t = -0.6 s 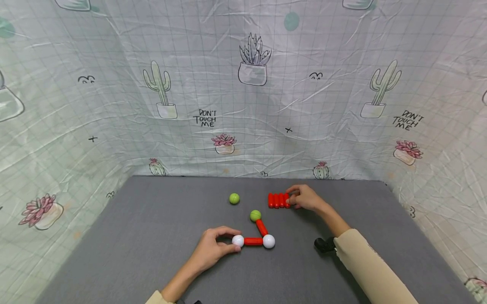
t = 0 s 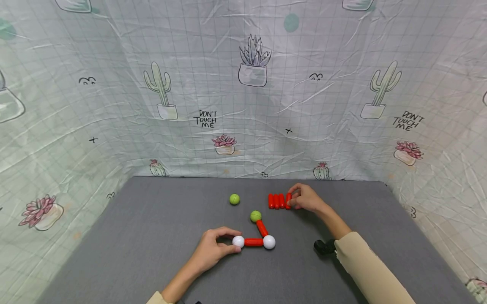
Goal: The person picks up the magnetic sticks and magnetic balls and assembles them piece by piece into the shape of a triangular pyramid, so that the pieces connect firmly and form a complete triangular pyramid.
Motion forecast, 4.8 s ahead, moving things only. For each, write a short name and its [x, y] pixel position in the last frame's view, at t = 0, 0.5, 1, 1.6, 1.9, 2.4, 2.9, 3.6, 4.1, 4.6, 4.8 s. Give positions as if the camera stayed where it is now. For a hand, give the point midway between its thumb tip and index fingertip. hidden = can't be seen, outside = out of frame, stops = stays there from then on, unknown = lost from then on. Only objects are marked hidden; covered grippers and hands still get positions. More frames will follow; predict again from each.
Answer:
red magnetic stick: [288, 201] [289, 202] [288, 201] [280, 201] [273, 204] [261, 212] [252, 221] [247, 227] stops
right hand: [288, 199] [288, 198] [287, 196] [278, 196] [271, 198] [259, 207] [250, 218] [245, 223] stops

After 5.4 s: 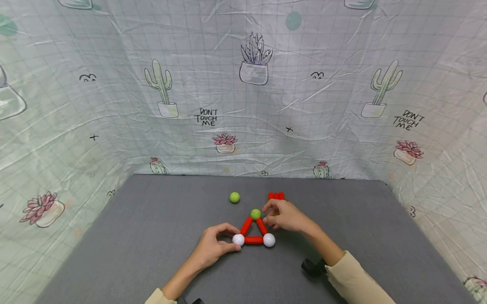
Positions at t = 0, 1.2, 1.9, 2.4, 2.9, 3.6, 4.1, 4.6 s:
right hand: [262, 218] [260, 228] stops

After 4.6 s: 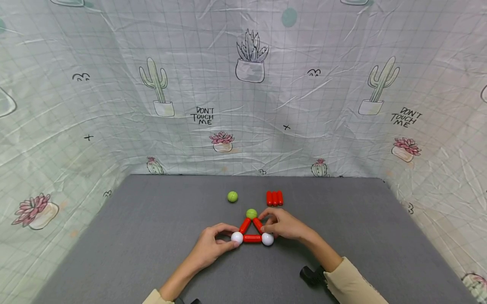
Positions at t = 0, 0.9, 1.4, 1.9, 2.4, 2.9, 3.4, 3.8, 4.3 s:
right hand: [259, 227] [265, 218] [275, 204] [281, 194] stops

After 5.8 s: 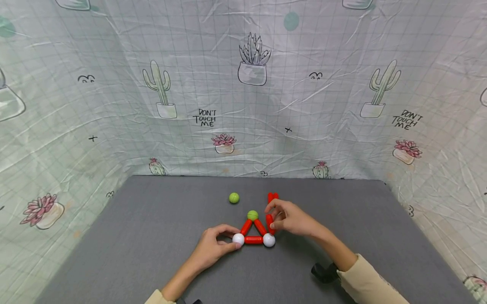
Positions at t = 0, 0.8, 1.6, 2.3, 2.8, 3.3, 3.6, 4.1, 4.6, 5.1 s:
right hand: [268, 220] [263, 227] [262, 227] [274, 205] [276, 194] [274, 197] [274, 199] [275, 198] stops

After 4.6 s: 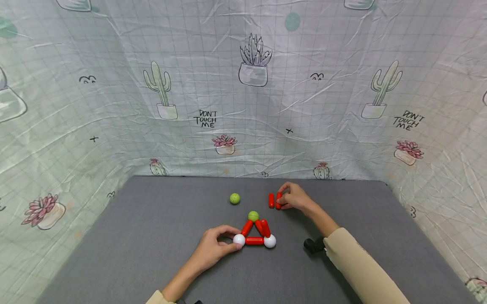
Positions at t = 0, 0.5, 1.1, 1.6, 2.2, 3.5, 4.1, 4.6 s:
red magnetic stick: [279, 201] [278, 199] [267, 197] [258, 203] [255, 206] [254, 211] stops
right hand: [277, 198] [276, 195] [264, 195] [255, 202] [253, 206] [251, 214] [252, 214] [262, 199]

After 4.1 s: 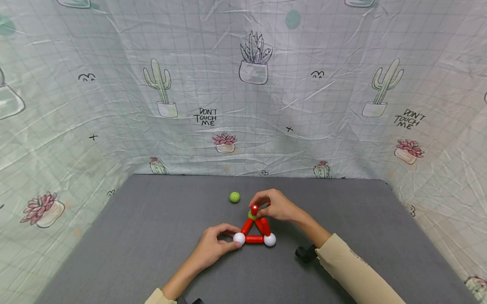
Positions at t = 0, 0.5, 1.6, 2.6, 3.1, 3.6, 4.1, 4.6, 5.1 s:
red magnetic stick: [272, 202] [272, 202] [272, 199] [271, 199] [269, 198] [268, 198] [263, 201] [253, 209] [245, 223]
right hand: [252, 212] [263, 197] [269, 197] [268, 196] [266, 196] [264, 196] [259, 199] [250, 207] [243, 219]

